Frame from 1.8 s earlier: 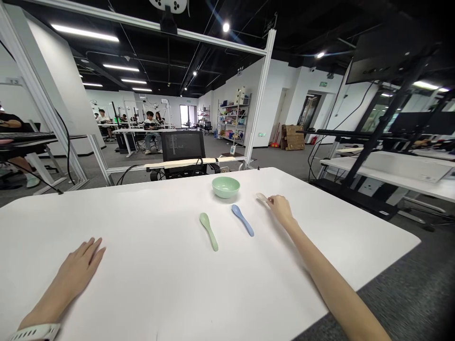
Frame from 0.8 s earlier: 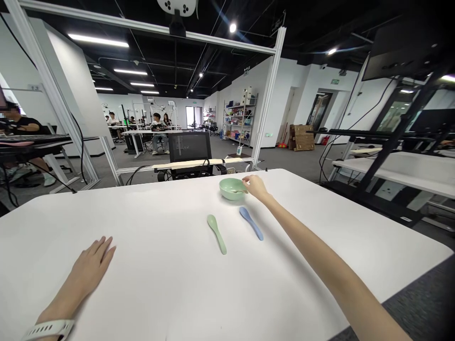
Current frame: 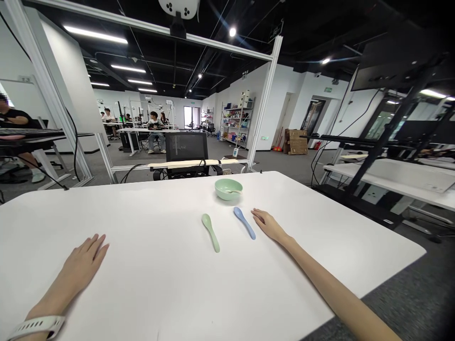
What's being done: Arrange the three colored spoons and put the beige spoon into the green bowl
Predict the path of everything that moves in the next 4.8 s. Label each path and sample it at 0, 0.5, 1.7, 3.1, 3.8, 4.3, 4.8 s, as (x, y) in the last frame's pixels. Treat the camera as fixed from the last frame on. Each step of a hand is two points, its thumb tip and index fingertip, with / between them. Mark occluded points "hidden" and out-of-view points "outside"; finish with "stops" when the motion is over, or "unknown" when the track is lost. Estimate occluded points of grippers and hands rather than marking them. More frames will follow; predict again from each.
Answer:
beige spoon: (233, 192) (233, 192) (194, 231) (212, 229) stops
green spoon: (210, 231) (210, 231) (209, 230) (270, 212) stops
left hand: (103, 247)/(101, 237) (103, 247)/(102, 238) (191, 229)/(196, 228) (215, 234)/(214, 224) (220, 235)/(214, 224) stops
right hand: (255, 216)/(249, 213) (240, 188)/(237, 188) (204, 222)/(206, 210) (272, 212)/(268, 210) stops

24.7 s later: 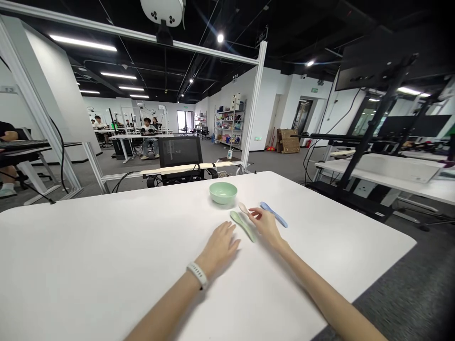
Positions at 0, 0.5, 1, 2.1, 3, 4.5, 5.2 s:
beige spoon: (247, 212) (242, 222) (240, 223) stops
green spoon: (242, 224) (226, 229) (206, 238) stops
left hand: (238, 240)/(237, 226) (238, 246)/(236, 228) (215, 256)/(214, 236) (216, 258)/(215, 234) (216, 259)/(216, 234) (150, 241)/(148, 224) (107, 262)/(105, 249)
right hand: (246, 210)/(246, 211) (240, 220)/(240, 223) (240, 223)/(240, 231) (240, 223)/(240, 230) (240, 223)/(239, 229) (249, 213)/(244, 209) (247, 214)/(243, 210)

